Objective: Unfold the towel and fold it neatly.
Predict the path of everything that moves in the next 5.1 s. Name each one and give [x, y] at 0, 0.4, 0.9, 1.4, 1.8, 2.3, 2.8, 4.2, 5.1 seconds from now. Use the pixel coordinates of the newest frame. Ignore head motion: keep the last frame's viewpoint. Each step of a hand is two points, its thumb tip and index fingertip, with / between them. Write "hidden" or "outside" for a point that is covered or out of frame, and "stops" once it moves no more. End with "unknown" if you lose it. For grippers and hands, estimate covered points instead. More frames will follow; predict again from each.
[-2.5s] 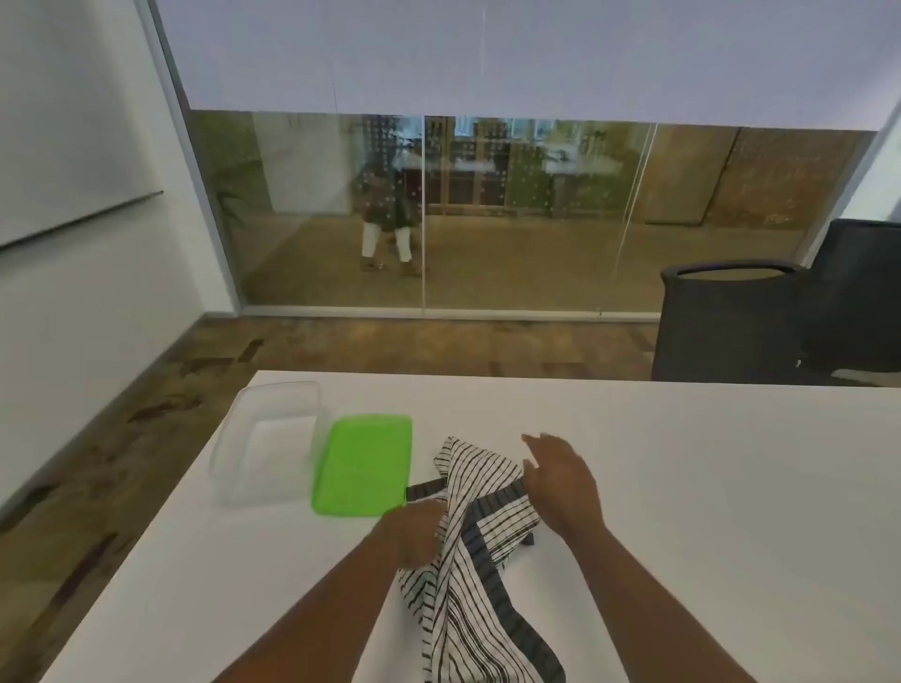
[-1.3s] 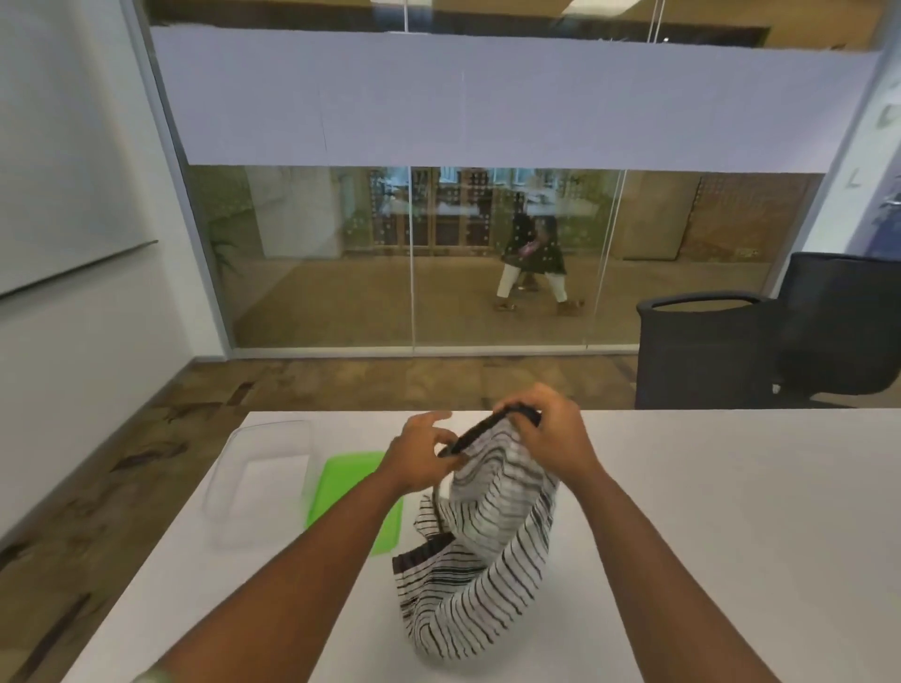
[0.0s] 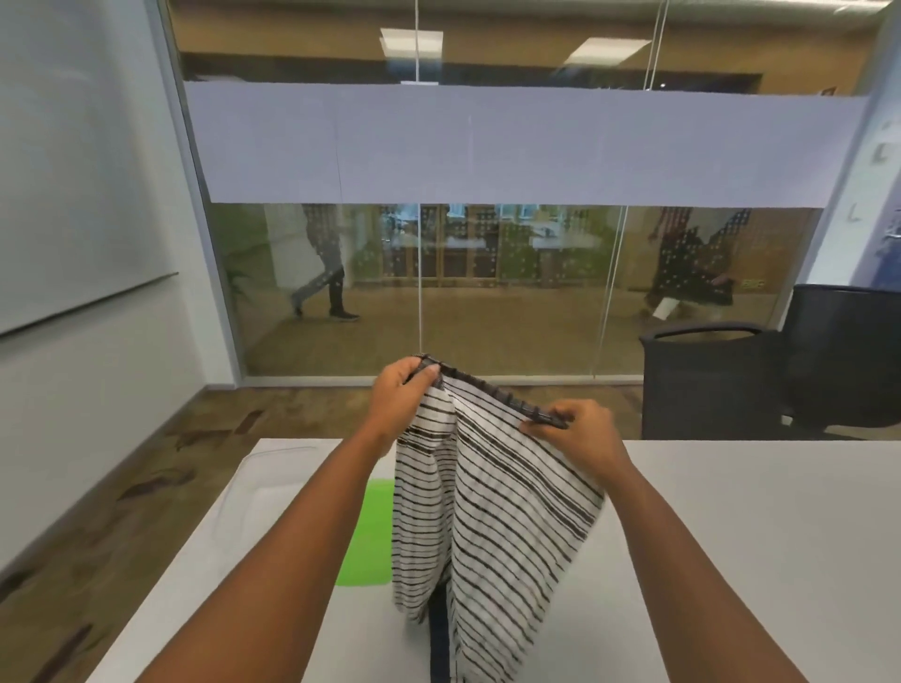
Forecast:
black and white checked towel: [486, 514] [490, 508] [483, 512] [484, 526] [475, 505] [461, 459] [489, 473] [491, 573] [485, 571]
left hand: [433, 365]/[441, 379] [415, 358]/[419, 367] [446, 355]/[453, 368] [475, 359]/[491, 377] [461, 340]/[478, 357] [398, 285]/[417, 302] [412, 306]/[421, 318] [416, 512]/[417, 522] [461, 553]/[463, 531]
right hand: [516, 426]/[532, 433] [601, 386]/[586, 391] [534, 358]/[541, 359] [481, 368]/[481, 362] [510, 372]/[518, 348] [559, 356]/[563, 347] [584, 315]/[583, 312] [563, 526]/[559, 532] [493, 562]/[501, 535]

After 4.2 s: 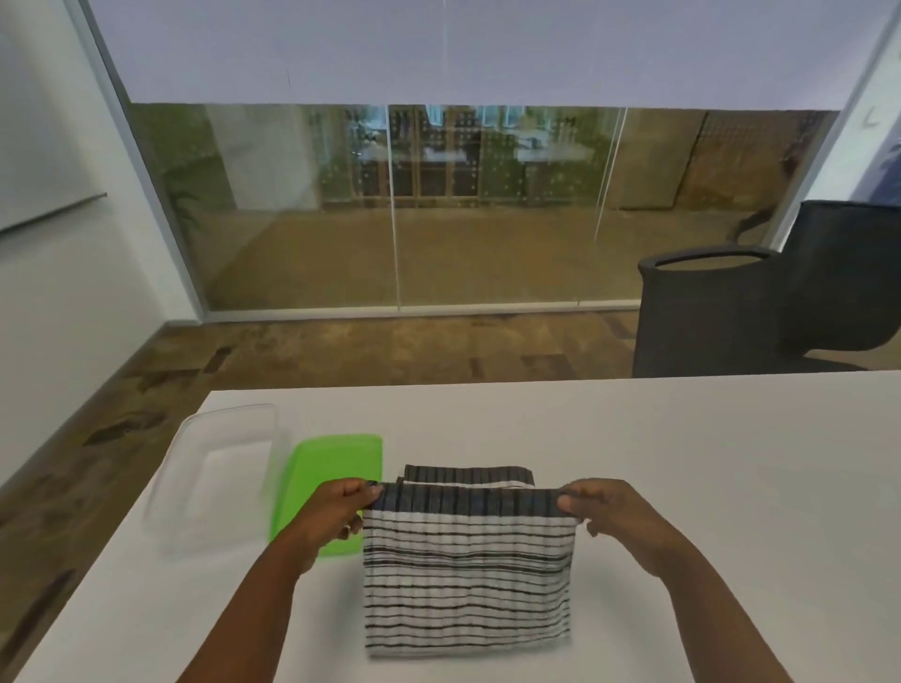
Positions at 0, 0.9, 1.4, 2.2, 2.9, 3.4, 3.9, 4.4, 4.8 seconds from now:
black and white checked towel: [469, 560] [464, 536] [468, 547] [480, 578] [501, 573] [495, 573] [485, 559] [475, 505] [466, 554]
left hand: [382, 489]/[382, 504] [438, 518]/[439, 492] [448, 538]/[434, 517] [390, 496]/[434, 544] [421, 533]/[414, 534] [425, 541]/[413, 537] [447, 526]/[467, 574] [466, 467]/[472, 481] [435, 503]/[422, 478]
right hand: [554, 505]/[549, 512] [473, 528]/[482, 495] [475, 579]/[484, 545] [478, 539]/[483, 545] [456, 555]/[465, 535] [534, 563]/[552, 533] [522, 554]/[525, 521] [497, 549]/[457, 540] [476, 626]/[444, 615]

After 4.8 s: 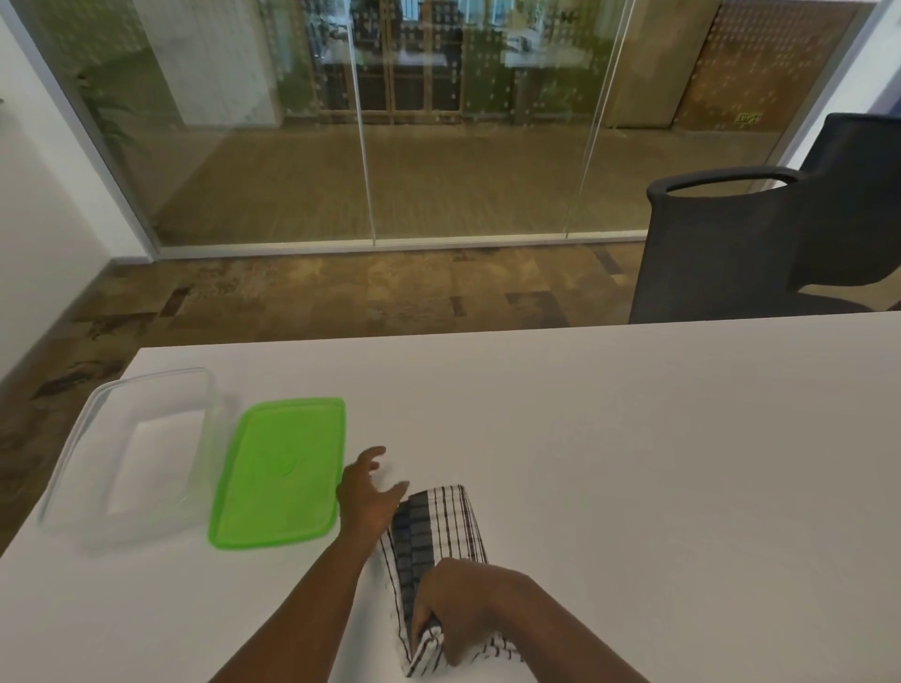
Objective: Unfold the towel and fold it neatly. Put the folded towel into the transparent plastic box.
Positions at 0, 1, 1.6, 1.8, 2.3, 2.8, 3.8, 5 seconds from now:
black and white checked towel: [439, 552] [421, 545] [417, 538] [423, 543] [437, 494] [444, 489] [541, 427] [429, 493]
transparent plastic box: [135, 456] [135, 456] [135, 456] [135, 456] [135, 456] [122, 457] [420, 488] [438, 488]
left hand: [405, 483]/[389, 453] [407, 527]/[417, 518] [384, 505]/[377, 509] [386, 506]/[379, 516] [247, 480]/[230, 437] [175, 497]/[178, 509] [458, 566]/[466, 557] [372, 499]/[370, 480]
right hand: [450, 643]/[413, 624] [423, 482]/[436, 448] [435, 493]/[461, 493] [425, 515]/[437, 525] [451, 491]/[450, 483] [459, 486]/[460, 476] [560, 421]/[568, 405] [460, 472]/[468, 419]

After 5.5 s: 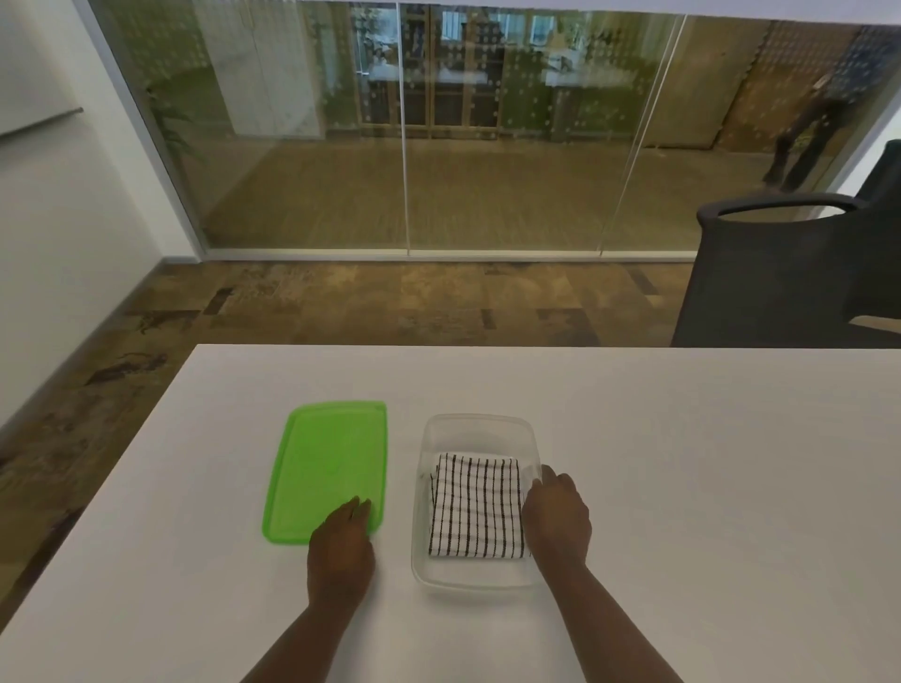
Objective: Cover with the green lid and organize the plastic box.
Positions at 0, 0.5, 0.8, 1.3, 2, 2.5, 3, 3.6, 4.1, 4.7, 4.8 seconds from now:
transparent plastic box: [479, 503] [479, 504] [484, 519] [484, 519] [484, 519] [484, 519] [484, 528] [486, 542] stops
green plastic lid: [328, 470] [326, 471] [350, 382] [473, 403] [485, 502] [483, 502] [483, 511] [484, 528] stops
left hand: [353, 550]/[366, 514] [359, 547]/[367, 525] [336, 398]/[334, 396] [407, 393]/[422, 395] [433, 470]/[418, 439] [429, 475]/[420, 445] [422, 484]/[416, 455] [427, 430]/[418, 457] [425, 434]/[418, 467] stops
right hand: [546, 483]/[540, 478] [543, 482]/[542, 470] [528, 447]/[542, 425] [519, 418]/[508, 416] [530, 475]/[544, 456] [524, 482]/[539, 463] [527, 491]/[530, 468] [528, 431]/[514, 466] [522, 431]/[532, 465] [527, 432]/[523, 449] [528, 436]/[531, 444]

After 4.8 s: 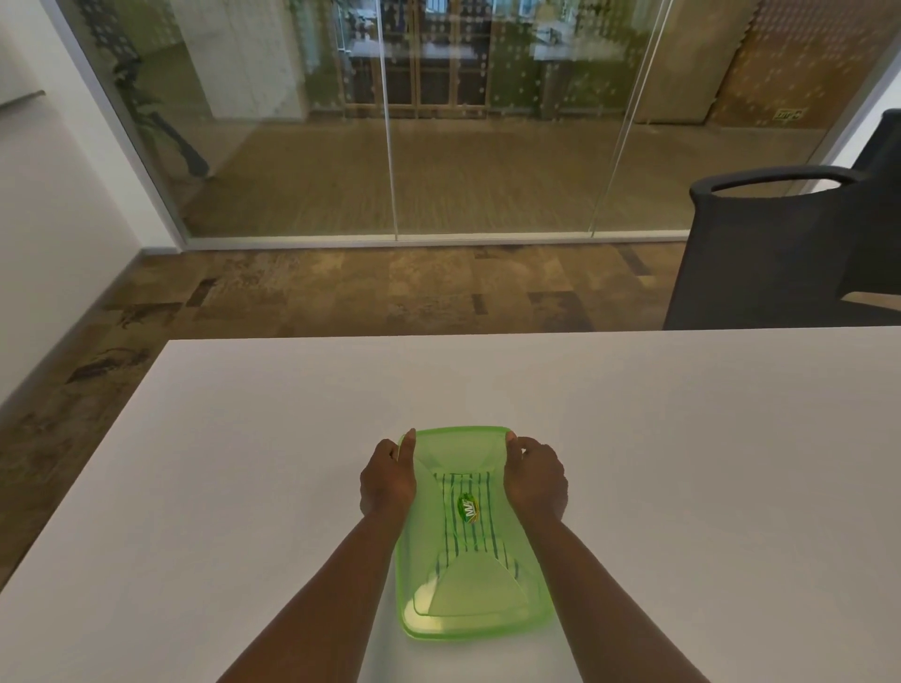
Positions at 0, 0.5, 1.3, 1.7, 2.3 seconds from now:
black and white checked towel: [470, 531] [470, 531] [470, 531] [470, 531] [412, 514]
transparent plastic box: [472, 544] [471, 547] [470, 550] [474, 552] [415, 518]
green plastic lid: [470, 528] [468, 530] [468, 529] [470, 528] [422, 492]
left hand: [406, 429]/[397, 468] [411, 433]/[401, 468] [407, 492]/[394, 526] [429, 524]/[405, 528] [387, 514]/[365, 479]
right hand: [515, 429]/[518, 436] [526, 490]/[537, 505] [527, 490]/[539, 505] [529, 492]/[531, 505] [461, 494]/[466, 484]

